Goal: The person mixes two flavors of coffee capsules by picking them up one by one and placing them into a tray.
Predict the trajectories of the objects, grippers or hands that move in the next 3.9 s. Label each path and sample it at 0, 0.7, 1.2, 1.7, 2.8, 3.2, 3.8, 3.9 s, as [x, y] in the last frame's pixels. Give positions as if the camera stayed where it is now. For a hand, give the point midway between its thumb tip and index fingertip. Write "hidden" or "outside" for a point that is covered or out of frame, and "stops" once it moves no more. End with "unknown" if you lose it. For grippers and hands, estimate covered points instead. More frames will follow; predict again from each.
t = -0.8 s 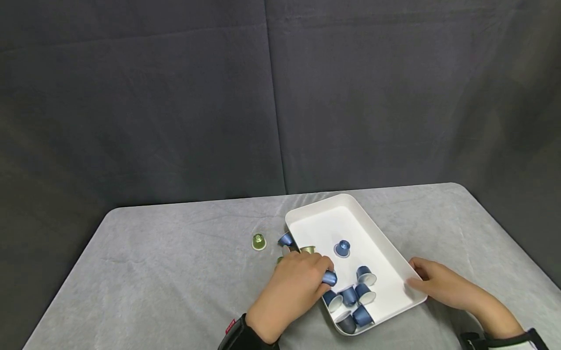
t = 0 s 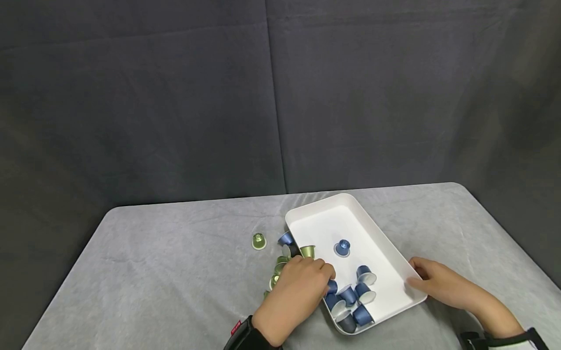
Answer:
left hand: [328, 277] [320, 265] [298, 242] [281, 237] [262, 244] [261, 244] [260, 238] [260, 237]

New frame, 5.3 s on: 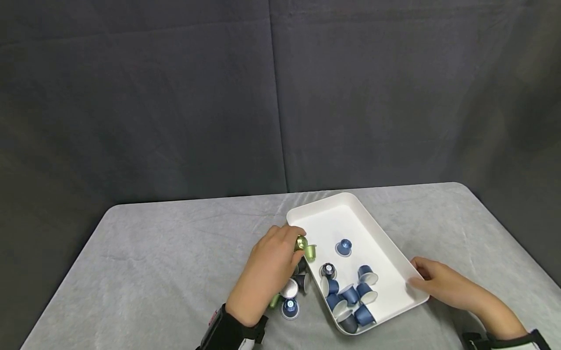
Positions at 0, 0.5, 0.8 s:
green coffee capsule: [301, 242] [331, 267] [339, 278]
left hand: [303, 240] [331, 262] [336, 271]

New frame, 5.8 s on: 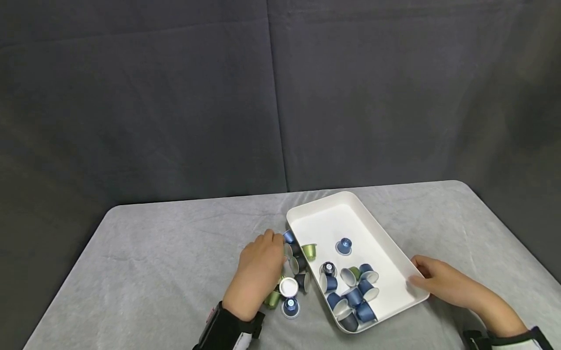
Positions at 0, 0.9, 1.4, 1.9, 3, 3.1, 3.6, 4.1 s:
left hand: [285, 247] [339, 269] [341, 279] [338, 278] [332, 271] [327, 267] [300, 250] [285, 258]

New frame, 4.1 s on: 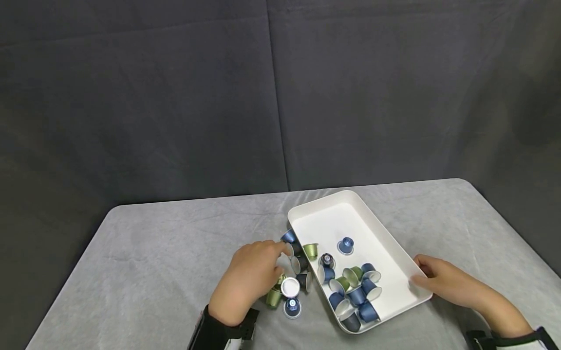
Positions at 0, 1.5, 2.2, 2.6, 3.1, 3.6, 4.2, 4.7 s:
green coffee capsule: [281, 279] [281, 276] [280, 265] [283, 254] [296, 252] [312, 260] [341, 283] [349, 283]
left hand: [286, 258] [280, 272] [280, 263] [286, 252] [298, 250] [313, 257] [339, 273] [344, 274]

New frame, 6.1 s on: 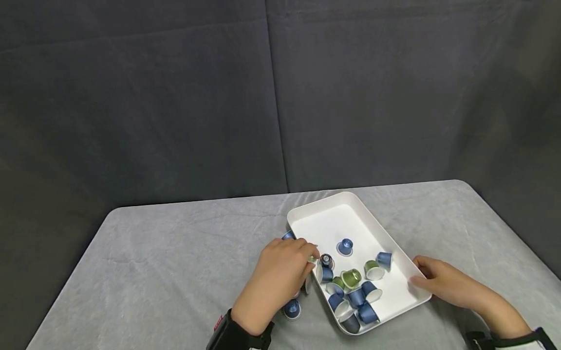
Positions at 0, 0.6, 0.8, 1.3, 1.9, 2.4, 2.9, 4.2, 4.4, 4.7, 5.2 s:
green coffee capsule: hidden [272, 304] [272, 304] [272, 304] [279, 301] hidden hidden hidden [278, 245] [280, 245] [292, 249]
left hand: [314, 256] [299, 258] [296, 264] [285, 280] [279, 296] [273, 291] [267, 274] [279, 244] [282, 242] [285, 242] [297, 246]

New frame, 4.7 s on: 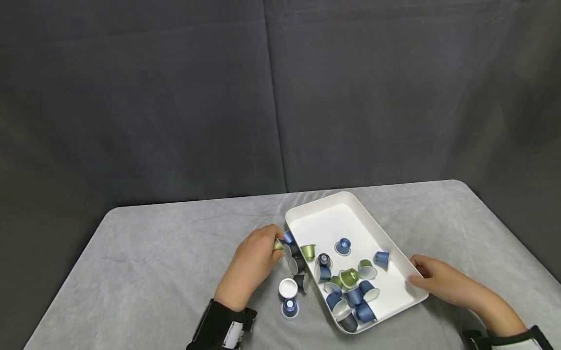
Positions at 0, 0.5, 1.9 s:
green coffee capsule: [279, 245] [291, 249] hidden
left hand: [284, 242] [296, 246] [333, 241]

